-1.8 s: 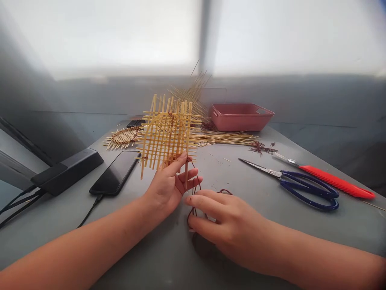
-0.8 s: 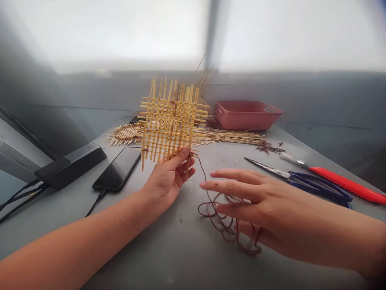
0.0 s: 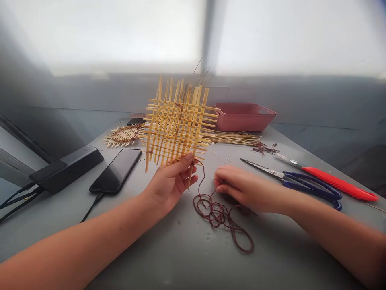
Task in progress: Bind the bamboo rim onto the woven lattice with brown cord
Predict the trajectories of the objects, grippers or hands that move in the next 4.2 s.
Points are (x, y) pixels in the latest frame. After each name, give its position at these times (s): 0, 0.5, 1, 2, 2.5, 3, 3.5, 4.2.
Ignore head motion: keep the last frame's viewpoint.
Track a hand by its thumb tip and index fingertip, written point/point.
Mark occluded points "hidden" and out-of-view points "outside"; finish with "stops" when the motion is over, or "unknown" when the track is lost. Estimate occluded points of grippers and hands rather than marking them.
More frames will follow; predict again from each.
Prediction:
woven bamboo lattice with rim: (177, 126) (182, 129) (194, 134) (208, 140) (191, 127) (194, 124) (185, 124) (204, 129)
brown cord: (221, 215) (219, 213) (218, 212) (219, 213) (202, 204) (218, 213) (216, 212) (219, 215)
left hand: (195, 152)/(192, 158) (200, 156)/(195, 163) (208, 162)/(206, 171) (220, 174)/(205, 190) (204, 158)/(203, 165) (203, 159)/(205, 167) (201, 156)/(200, 163) (209, 165)/(211, 174)
right hand: (218, 186)/(221, 193) (217, 172)/(219, 175) (224, 168)/(225, 173) (224, 177)/(220, 183) (214, 215)/(197, 208) (215, 173)/(215, 174) (209, 183)/(211, 189) (212, 173)/(216, 182)

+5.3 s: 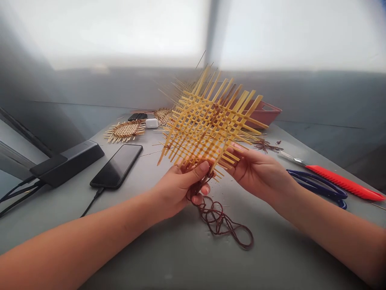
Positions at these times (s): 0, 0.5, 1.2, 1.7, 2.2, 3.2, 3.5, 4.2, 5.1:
woven bamboo lattice with rim: (208, 126) (200, 128) (206, 127) (202, 126) (202, 125) stops
brown cord: (218, 219) (219, 219) (218, 217) (218, 217) (195, 211) (196, 212) (198, 210) (187, 214) (194, 195)
left hand: (216, 161)/(213, 166) (212, 157)/(207, 161) (212, 159)/(210, 167) (210, 158)/(209, 164) (212, 157)/(207, 165) (211, 156)/(206, 162) (210, 155)/(205, 163) stops
right hand: (230, 147)/(235, 148) (220, 168)/(227, 163) (244, 131)/(252, 144) (220, 165)/(235, 170) (263, 113)/(266, 131) (240, 147)/(244, 153) (231, 148)/(236, 156) unknown

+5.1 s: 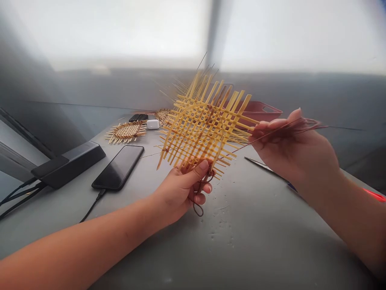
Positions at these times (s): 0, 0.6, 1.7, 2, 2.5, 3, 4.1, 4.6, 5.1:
woven bamboo lattice with rim: (204, 126) (204, 127) (210, 135) (213, 140) (208, 144) (189, 137) (217, 146) (233, 152) (231, 150)
brown cord: (198, 197) (228, 155) (243, 174) (244, 177) (238, 177) (237, 173) (255, 196) (257, 194) (259, 193)
left hand: (213, 160)/(210, 167) (212, 159)/(210, 167) (215, 164)/(215, 171) (220, 169)/(220, 175) (218, 166)/(216, 173) (199, 153)/(196, 157) (223, 173)/(219, 170) (244, 189)/(236, 190) (245, 186)/(238, 183)
right hand: (277, 110)/(278, 130) (241, 138)/(241, 151) (225, 166)/(231, 172) (226, 168)/(236, 174) (218, 171)/(223, 175) (218, 165)/(227, 176) (246, 177)/(230, 184) (253, 174)/(238, 181) (251, 175)/(238, 180)

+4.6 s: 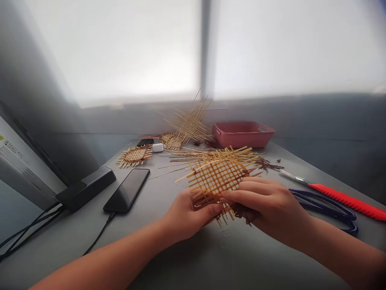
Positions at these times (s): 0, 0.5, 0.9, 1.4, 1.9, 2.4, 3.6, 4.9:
woven bamboo lattice with rim: (220, 176) (218, 174) (218, 177) (215, 177) (194, 163) (185, 152) (185, 152) (203, 172)
brown cord: (240, 213) (242, 212) (241, 213) (237, 212) (250, 212) (231, 215) (226, 215) (224, 218)
left hand: (230, 208)/(226, 209) (231, 206)/(228, 203) (231, 205)/(225, 208) (228, 202)/(222, 207) (205, 181)/(201, 180) (195, 171)/(191, 170) (196, 173)/(192, 172) (213, 193)/(211, 194)
right hand: (236, 195)/(224, 201) (234, 196)/(224, 200) (233, 198)/(224, 202) (230, 196)/(222, 200) (228, 199)/(222, 198) (244, 212)/(233, 206) (230, 176)/(238, 179) (221, 198)/(214, 200)

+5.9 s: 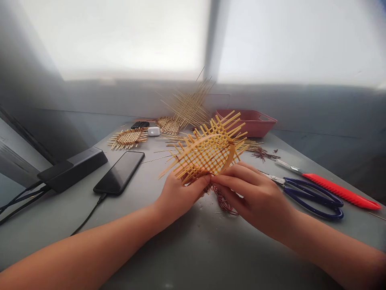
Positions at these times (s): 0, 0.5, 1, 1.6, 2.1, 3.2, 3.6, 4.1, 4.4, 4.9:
woven bamboo lattice with rim: (207, 152) (197, 136) (191, 133) (206, 135) (215, 144) (214, 142) (213, 143) (211, 144) stops
brown cord: (226, 203) (227, 202) (226, 202) (221, 202) (219, 205) (200, 212) (195, 217) stops
left hand: (213, 174)/(209, 181) (210, 164)/(205, 164) (204, 159)/(200, 158) (209, 166)/(210, 167) (218, 176)/(222, 176) (218, 174)/(211, 175) (214, 173)/(209, 174) stops
right hand: (221, 184)/(211, 184) (214, 180)/(210, 178) (212, 182)/(216, 193) (221, 177)/(218, 181) (220, 182)/(228, 191) (226, 175)/(248, 178) (234, 156)/(245, 164) (236, 147)/(238, 153) (229, 163)/(236, 163) (241, 141)/(243, 148)

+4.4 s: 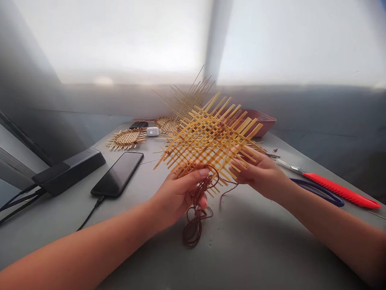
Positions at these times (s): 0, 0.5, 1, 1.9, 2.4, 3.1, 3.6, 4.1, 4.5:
woven bamboo lattice with rim: (209, 143) (210, 144) (198, 141) stops
brown cord: (195, 219) (195, 220) (196, 219) (198, 207) (195, 203) (201, 202) (201, 196) (248, 156) (236, 175)
left hand: (212, 171)/(209, 173) (212, 172)/(210, 173) (204, 164)/(199, 165) (204, 164)/(203, 164) (204, 165)/(200, 167) (206, 166)/(201, 166) (205, 165)/(202, 166) stops
right hand: (230, 163)/(237, 164) (242, 140)/(244, 148) (245, 162)/(242, 161) (219, 177)/(224, 185) (245, 134)/(242, 144) (221, 165)/(226, 173) (253, 146)/(247, 159) (254, 132)/(258, 142) (222, 177)/(227, 161)

